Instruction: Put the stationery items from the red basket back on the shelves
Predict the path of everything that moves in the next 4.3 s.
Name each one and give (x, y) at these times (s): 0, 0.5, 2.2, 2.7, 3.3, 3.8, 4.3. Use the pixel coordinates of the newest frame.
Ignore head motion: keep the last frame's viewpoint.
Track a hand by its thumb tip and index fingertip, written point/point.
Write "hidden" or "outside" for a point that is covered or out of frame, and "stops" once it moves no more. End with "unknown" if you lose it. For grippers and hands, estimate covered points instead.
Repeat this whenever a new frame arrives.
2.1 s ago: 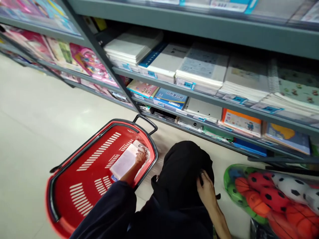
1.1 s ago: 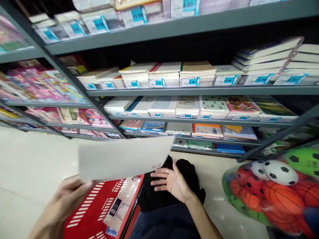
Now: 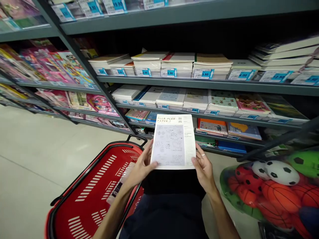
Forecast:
white notebook with lavender doodle cover: (173, 141) (173, 138) (172, 96) (173, 96) (167, 95) (172, 94) (171, 95)
white plastic-wrapped clipboard: (122, 181) (122, 181) (122, 181) (122, 181) (122, 181) (122, 181) (131, 176)
left hand: (158, 160)/(154, 140) (159, 165)/(151, 139) (162, 102)/(162, 94) (162, 102)/(162, 95) (154, 97)/(154, 99) (158, 102)/(158, 104) (128, 163)/(125, 169)
right hand: (193, 157)/(195, 142) (187, 164)/(195, 138) (176, 97)/(176, 97) unknown

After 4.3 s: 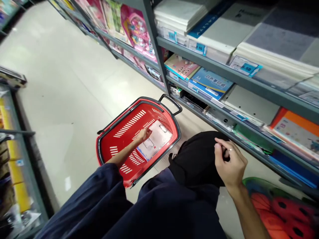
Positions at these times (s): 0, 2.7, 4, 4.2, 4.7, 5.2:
white plastic-wrapped clipboard: (156, 137) (188, 155) (194, 141) (196, 151) (255, 113) (249, 106)
left hand: (156, 128)/(153, 132) (170, 161)/(169, 143) (166, 167)/(169, 151) (173, 173)/(171, 148) (234, 111)/(233, 97) (237, 107)/(230, 98)
right hand: (218, 149)/(214, 138) (199, 188)/(206, 174) (210, 191)/(208, 184) (212, 190)/(211, 182) (270, 131)/(271, 131) (264, 117)/(267, 118)

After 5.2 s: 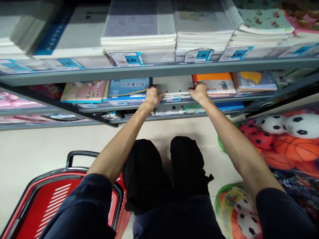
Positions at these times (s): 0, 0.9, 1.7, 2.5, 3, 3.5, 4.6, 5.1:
white plastic-wrapped clipboard: hidden hidden hidden (88, 206) (94, 205) outside (179, 147) (177, 102)
left hand: (166, 93)/(156, 89) (167, 100)/(168, 100) (163, 99)/(165, 98) (94, 195)/(93, 198) (118, 180)/(120, 176) outside (164, 190)/(149, 160) unknown
right hand: (187, 87)/(190, 86) (180, 98)/(177, 98) (179, 97)/(177, 95) (168, 157)/(169, 152) (167, 152)/(167, 150) (139, 165)/(143, 165) (204, 179)/(212, 141) (198, 126)/(204, 101)

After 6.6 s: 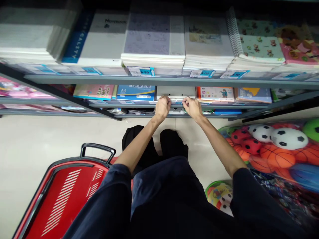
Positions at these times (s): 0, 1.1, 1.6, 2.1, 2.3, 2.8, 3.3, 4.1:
A4 paper pack with blue label: hidden hidden (106, 193) (130, 200) (160, 164) (175, 166) (189, 174) (205, 139)
right hand: (183, 102)/(182, 102) (169, 149)/(170, 147) (165, 149)/(166, 148) (150, 175)/(139, 181) (176, 183)/(172, 165) (211, 180)/(208, 162) (244, 165)/(228, 156) (237, 142)/(231, 137)

